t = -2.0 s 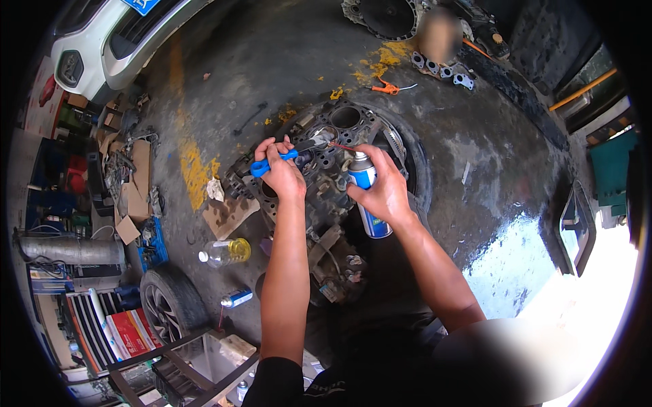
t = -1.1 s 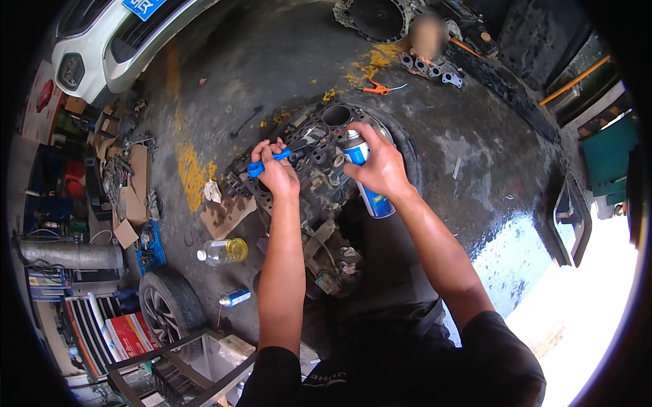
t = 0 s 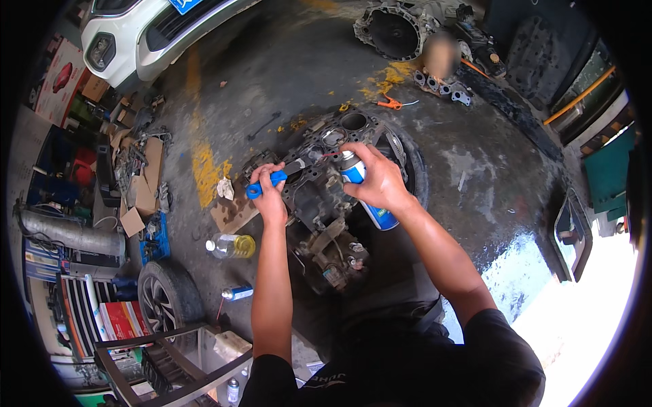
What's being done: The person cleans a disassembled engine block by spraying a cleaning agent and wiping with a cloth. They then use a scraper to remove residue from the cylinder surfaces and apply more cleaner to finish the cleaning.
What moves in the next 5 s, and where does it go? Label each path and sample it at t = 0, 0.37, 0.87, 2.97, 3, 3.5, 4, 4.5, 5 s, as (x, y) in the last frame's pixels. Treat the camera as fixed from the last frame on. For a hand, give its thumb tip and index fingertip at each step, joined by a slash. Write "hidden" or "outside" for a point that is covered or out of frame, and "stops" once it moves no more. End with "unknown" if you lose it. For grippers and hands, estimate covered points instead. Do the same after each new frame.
blue and white spray can with red straw: (369, 193) (356, 192) (346, 189) (362, 169) (360, 162) (388, 136) (386, 142) (400, 177) (379, 190)
blue-handled brush: (275, 179) (276, 177) (264, 178) (266, 282) stops
left hand: (262, 168)/(268, 165) (271, 165)/(273, 163) (272, 176)/(267, 170) (271, 282)/(267, 275) stops
right hand: (351, 183)/(346, 150) (338, 187)/(332, 154) (328, 182)/(323, 150) (343, 171)/(320, 145) (343, 162)/(322, 138) (364, 140)/(350, 110) (362, 140)/(351, 108) (381, 172)/(371, 142) (366, 182)/(352, 152)

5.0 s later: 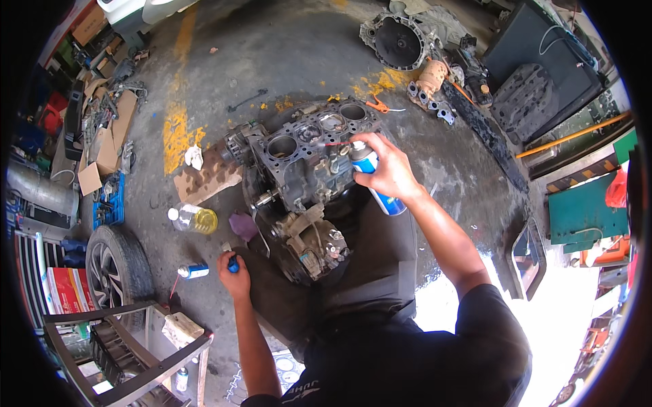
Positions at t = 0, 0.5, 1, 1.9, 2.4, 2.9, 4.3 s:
blue and white spray can with red straw: (377, 180) (364, 188) (348, 182) (326, 167) (371, 159) (410, 161) (339, 168)
right hand: (364, 171)/(359, 138) (350, 181)/(338, 150) (328, 185)/(313, 152) (311, 165)/(299, 135) (359, 148)/(355, 119) (398, 147)/(402, 118) (322, 163)/(314, 130)

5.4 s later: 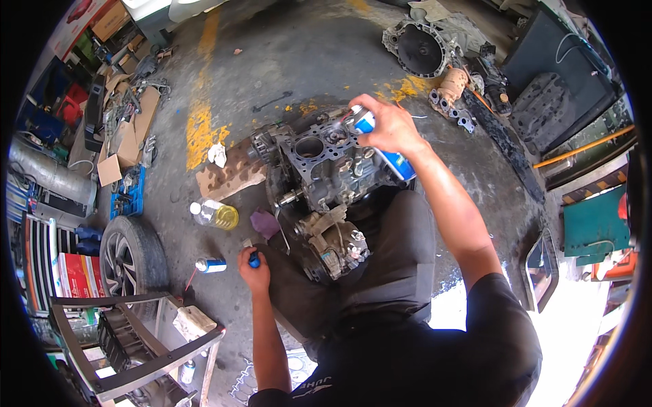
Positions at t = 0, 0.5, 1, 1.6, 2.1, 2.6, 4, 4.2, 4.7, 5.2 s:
blue and white spray can with red straw: (383, 144) (378, 143) (421, 136) (417, 130) (415, 163) (399, 176) (409, 266) (407, 260) stops
blue-handled brush: (253, 257) (251, 257) (252, 256) (252, 256) (253, 256) (249, 260) (280, 211) (245, 221) (241, 225) (237, 229)
bent metal socket wrench: (282, 233) (282, 233) (282, 233) (282, 233) (282, 233) (282, 233) (282, 233) (282, 233) (273, 233) (263, 212)
left hand: (260, 255)/(255, 250) (260, 255)/(255, 250) (259, 254)/(255, 249) (259, 255)/(255, 250) (259, 255)/(255, 250) (255, 256)/(251, 252) (281, 210)/(277, 203) (255, 212)/(247, 209) (269, 203)/(272, 203) (256, 212)/(258, 213)
right hand: (364, 142)/(354, 110) (360, 136)/(352, 105) (403, 131)/(392, 100) (397, 122)/(391, 93) (400, 153)/(402, 125) (383, 166)/(380, 138) (411, 248)/(415, 222) (415, 239)/(417, 217) (412, 238)/(411, 217) (412, 235)/(411, 213)

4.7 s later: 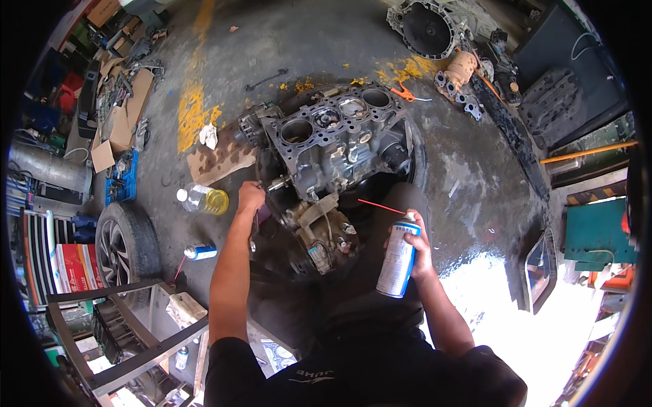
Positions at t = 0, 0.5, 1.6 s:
bent metal socket wrench: (255, 226) (245, 202) (258, 192)
left hand: (257, 188)/(260, 188) (243, 197)/(246, 199) (259, 196)/(260, 195)

